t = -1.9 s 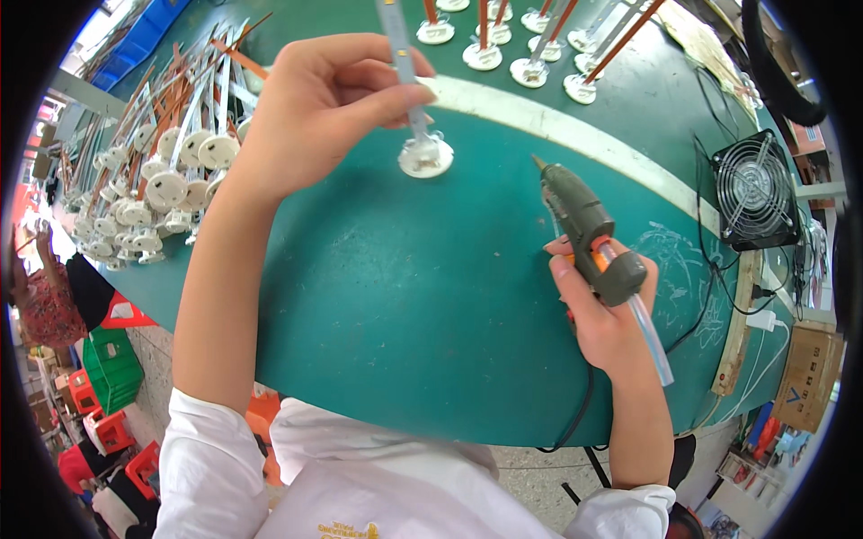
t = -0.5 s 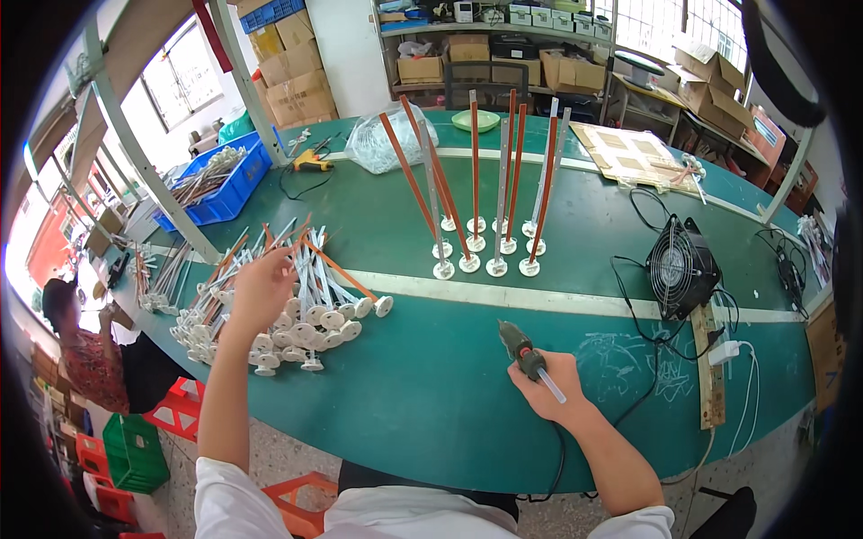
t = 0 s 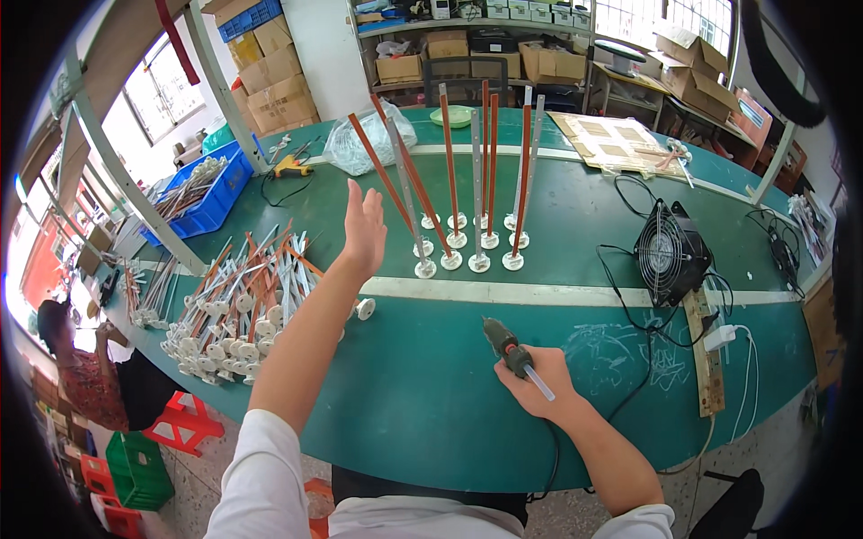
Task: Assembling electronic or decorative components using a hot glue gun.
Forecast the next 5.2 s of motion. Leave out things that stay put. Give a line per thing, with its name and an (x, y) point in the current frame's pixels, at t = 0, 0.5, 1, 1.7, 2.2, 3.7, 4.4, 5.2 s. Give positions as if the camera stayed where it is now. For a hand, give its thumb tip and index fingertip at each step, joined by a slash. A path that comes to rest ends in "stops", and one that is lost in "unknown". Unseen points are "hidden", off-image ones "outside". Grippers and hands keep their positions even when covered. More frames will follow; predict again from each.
LED strip with round white base: hidden hidden hidden hidden hidden (254, 302) (298, 249) (399, 312)
left hand: (350, 181)/(374, 191) (352, 157)/(406, 159) (362, 148)/(417, 158) (347, 243)/(343, 240) (404, 250)/(406, 228) (286, 279)/(272, 274) (323, 262)/(325, 258) (445, 348)/(447, 338)
right hand: (503, 368)/(516, 369) (501, 369)/(514, 370) (501, 369)/(514, 370) (502, 367)/(514, 365) (500, 369)/(511, 366) (501, 370)/(514, 369) (504, 382)/(507, 370) (508, 387)/(507, 374)

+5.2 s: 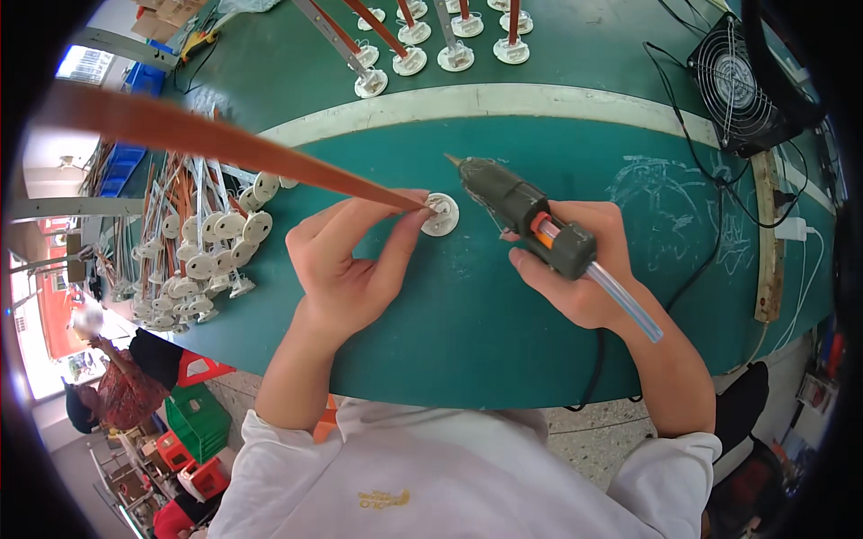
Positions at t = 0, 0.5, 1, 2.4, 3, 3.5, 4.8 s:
dark green hot glue gun: (519, 212) (496, 252) (494, 245) (518, 211) (513, 215) (537, 198) (472, 214)
LED strip with round white base: (317, 172) (327, 139) (306, 153) (299, 134) (291, 146) (255, 176) (336, 208)
left hand: (411, 211)/(411, 194) (391, 199)/(384, 168) (370, 187)/(366, 177) (373, 180)/(369, 158) (377, 188)/(374, 178) (355, 187)/(337, 172) (468, 298)/(456, 285)
right hand: (526, 258)/(523, 235) (515, 298)/(520, 278) (510, 293)/(517, 271) (527, 257)/(528, 231) (519, 260)/(531, 240) (545, 241)/(564, 203) (493, 349)/(513, 261)

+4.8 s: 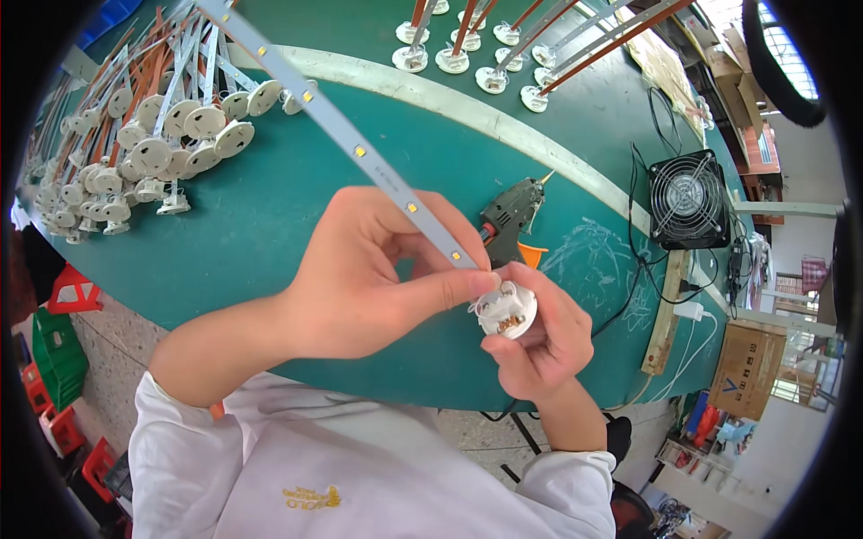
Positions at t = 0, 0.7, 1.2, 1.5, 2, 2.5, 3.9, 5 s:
LED strip with round white base: (361, 154) (345, 178) (344, 186) (339, 171) (340, 165) (329, 179) (320, 194) (307, 231)
left hand: (478, 287)/(478, 272) (490, 296)/(479, 283) (482, 300)/(476, 284) (479, 301)/(473, 286) (480, 302)/(473, 285) (485, 308)/(478, 293) (495, 331)/(506, 318) (505, 326)/(509, 318)
right hand: (469, 341)/(508, 267) (473, 350)/(522, 267) (468, 345)/(517, 266) (467, 343)/(511, 266) (471, 345)/(513, 269) (475, 342)/(520, 260) (512, 393)/(532, 272) (495, 381)/(542, 282)

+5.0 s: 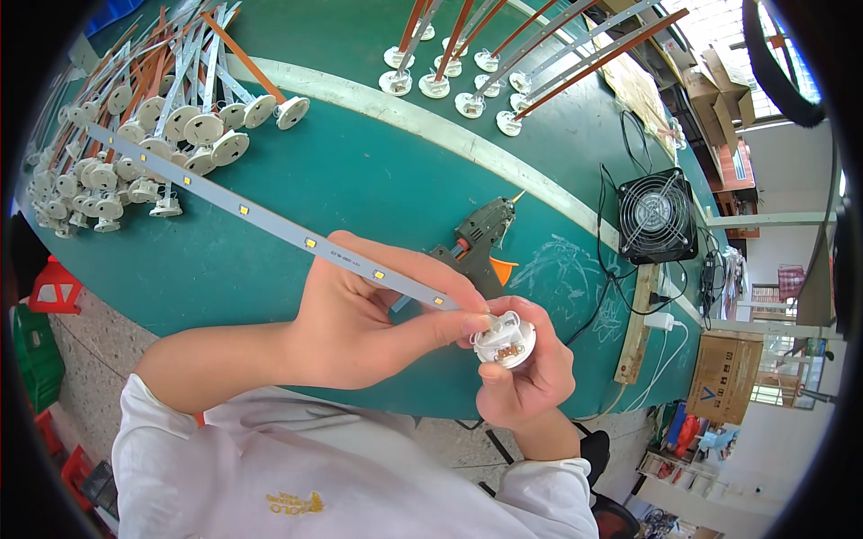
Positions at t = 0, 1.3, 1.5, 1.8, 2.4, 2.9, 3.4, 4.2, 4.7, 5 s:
dark green hot glue gun: (483, 230) (483, 230) (483, 230) (483, 230) (483, 230) (483, 230) (483, 230) (409, 284) stops
LED strip with round white base: (299, 237) (312, 203) (314, 201) (313, 202) (315, 205) (302, 197) (269, 70) (405, 110) (402, 105) (398, 102)
left hand: (479, 325)/(482, 318) (472, 325)/(477, 318) (472, 324)/(477, 317) (468, 324)/(473, 315) (462, 330)/(469, 325) (457, 325)/(467, 314) (389, 178)/(386, 171) (389, 189)/(391, 181) stops
right hand: (472, 380)/(512, 289) (453, 368)/(499, 294) (454, 365)/(499, 291) (449, 363)/(495, 293) (447, 363)/(492, 289) (446, 358)/(496, 277) (480, 310)/(511, 263) (416, 316)/(427, 289) (414, 317)/(424, 300) (415, 317)/(427, 307)

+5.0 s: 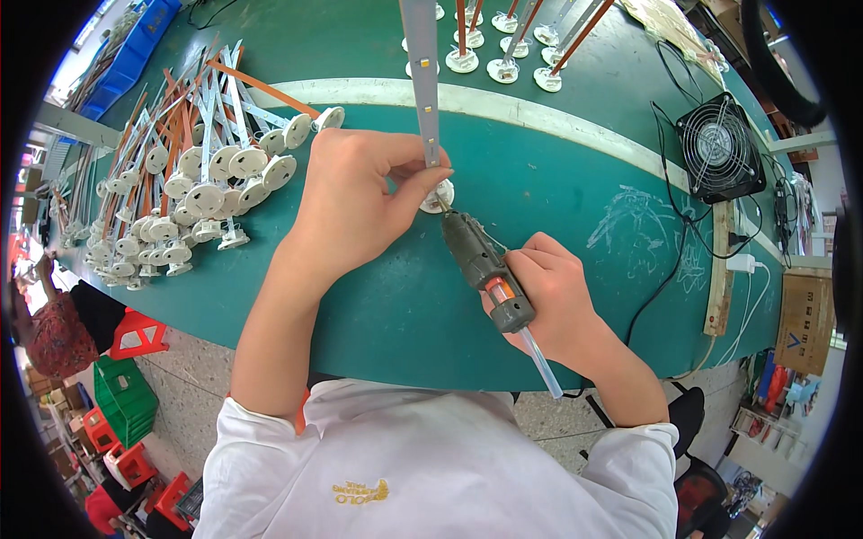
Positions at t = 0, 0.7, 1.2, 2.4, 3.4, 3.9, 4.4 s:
dark green hot glue gun: (481, 263) (481, 269) (475, 263) (488, 261) (499, 253) stops
LED strip with round white base: (426, 89) (418, 89) (419, 92) (411, 90) (356, 80) (360, 86) (446, 103)
left hand: (441, 170)/(441, 165) (441, 170)/(438, 166) (440, 173)/(436, 166) (437, 170)/(434, 164) (441, 180)/(446, 154) (443, 171)/(446, 158) (461, 165)/(455, 153)
right hand: (497, 294)/(506, 283) (496, 295)/(506, 279) (493, 292)/(510, 288) (500, 289)/(517, 287) (498, 283)/(510, 274) (499, 285)/(510, 275) (503, 278)/(513, 273)

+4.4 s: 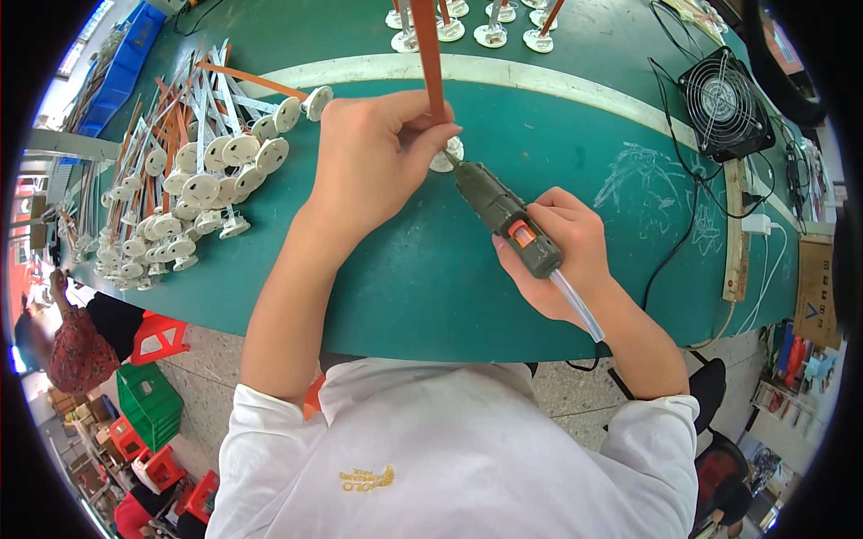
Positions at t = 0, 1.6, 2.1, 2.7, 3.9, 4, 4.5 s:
dark green hot glue gun: (503, 213) (507, 213) (508, 213) (505, 217) (570, 139) (574, 136) (567, 137)
LED strip with round white base: (431, 70) (433, 70) (431, 69) (422, 66) outside outside outside
LED strip with round white base: (258, 81) (258, 81) (258, 81) (258, 81) (258, 81) (258, 81) (277, 90)
left hand: (453, 130)/(446, 118) (453, 130)/(446, 123) (453, 129)/(446, 122) (451, 130)/(444, 125) outside outside (283, 75)/(261, 75)
right hand: (509, 243)/(518, 237) (509, 245)/(521, 241) (510, 244)/(525, 242) (515, 249)/(530, 247) (565, 155)/(544, 160) (568, 155)/(547, 154) (560, 154)/(543, 159)

